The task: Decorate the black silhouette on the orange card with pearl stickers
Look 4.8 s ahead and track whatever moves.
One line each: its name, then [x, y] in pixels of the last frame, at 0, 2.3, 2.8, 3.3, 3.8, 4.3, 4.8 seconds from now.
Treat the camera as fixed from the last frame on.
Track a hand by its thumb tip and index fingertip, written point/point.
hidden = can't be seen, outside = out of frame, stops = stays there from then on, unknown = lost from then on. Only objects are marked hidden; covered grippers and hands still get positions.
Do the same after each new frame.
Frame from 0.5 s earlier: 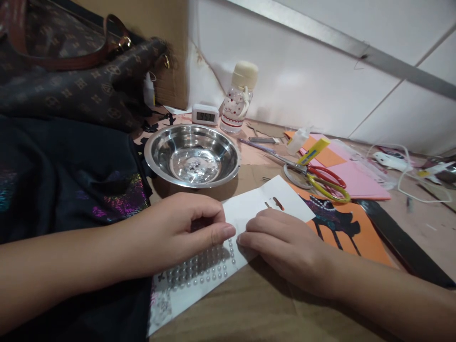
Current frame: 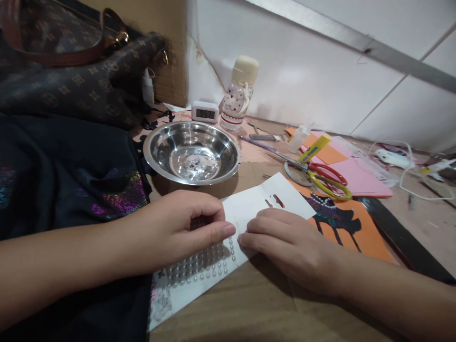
right hand: [255, 245]/[242, 245] [259, 232]/[246, 234] [242, 235]/[236, 229] [240, 232]/[234, 228] [259, 233]/[246, 236] stops

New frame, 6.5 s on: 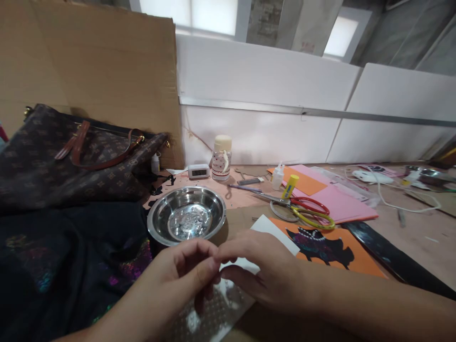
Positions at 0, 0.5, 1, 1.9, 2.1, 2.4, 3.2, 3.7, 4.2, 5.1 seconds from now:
left hand: [233, 262]/[221, 276] [224, 260]/[229, 263] [224, 273]/[220, 283] [224, 268]/[222, 288] [225, 272]/[224, 289] [228, 270]/[226, 295] [224, 269]/[219, 289] [226, 272]/[223, 281] [225, 274]/[222, 282] [223, 267]/[217, 286]
right hand: [227, 271]/[215, 265] [226, 259]/[217, 262] [217, 263]/[218, 265] [213, 266]/[218, 266] [214, 263]/[220, 267] [214, 262]/[219, 264] [214, 268]/[218, 266] [213, 270]/[222, 266] [215, 266]/[221, 269] [222, 272]/[222, 271]

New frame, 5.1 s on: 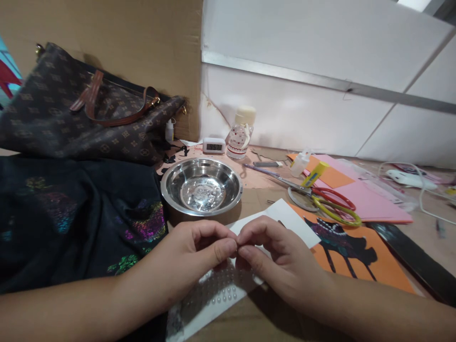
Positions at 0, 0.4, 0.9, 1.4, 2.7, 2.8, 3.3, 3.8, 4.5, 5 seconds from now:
left hand: [241, 244]/[232, 261] [240, 247]/[230, 260] [238, 249]/[232, 262] [235, 256]/[233, 267] [232, 263]/[237, 275] [232, 260]/[237, 275] [232, 256]/[230, 275] [231, 250]/[238, 268] [232, 254]/[232, 273] [231, 255]/[227, 270]
right hand: [238, 249]/[238, 247] [238, 250]/[234, 248] [239, 250]/[238, 248] [239, 260]/[234, 251] [237, 261]/[233, 258] [237, 262]/[234, 259] [238, 263]/[231, 253] [239, 246]/[236, 242] [233, 258]/[236, 251] [234, 259]/[234, 252]

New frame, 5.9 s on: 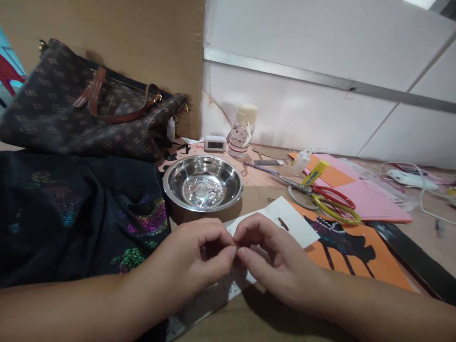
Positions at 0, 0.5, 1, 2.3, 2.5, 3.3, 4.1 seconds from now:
left hand: [232, 249]/[228, 266] [231, 243]/[239, 261] [236, 239]/[246, 254] [243, 237]/[239, 251] [237, 237]/[244, 246] [240, 244]/[242, 251] unknown
right hand: [235, 253]/[236, 246] [236, 243]/[240, 240] [242, 234]/[235, 233] [249, 248]/[248, 253] [249, 250]/[248, 253] [249, 252]/[249, 253] [253, 245]/[251, 250]

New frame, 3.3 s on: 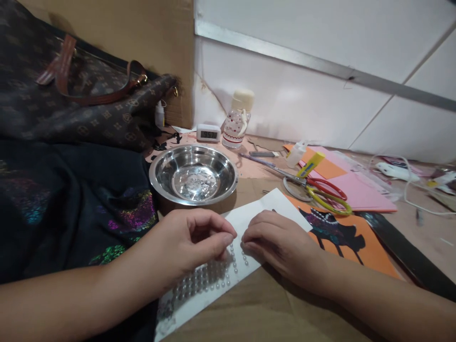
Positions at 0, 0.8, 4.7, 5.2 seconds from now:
white sheet of pearl stickers: [229, 256] [229, 256] [231, 240] [229, 243]

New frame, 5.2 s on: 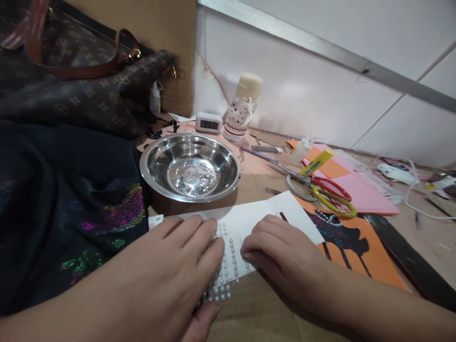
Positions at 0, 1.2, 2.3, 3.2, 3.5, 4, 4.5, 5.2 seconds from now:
right hand: [247, 246]/[246, 259] [257, 253]/[253, 262] [276, 268]/[255, 268] [264, 225]/[261, 232] [261, 225]/[255, 231] [261, 229]/[252, 233] stops

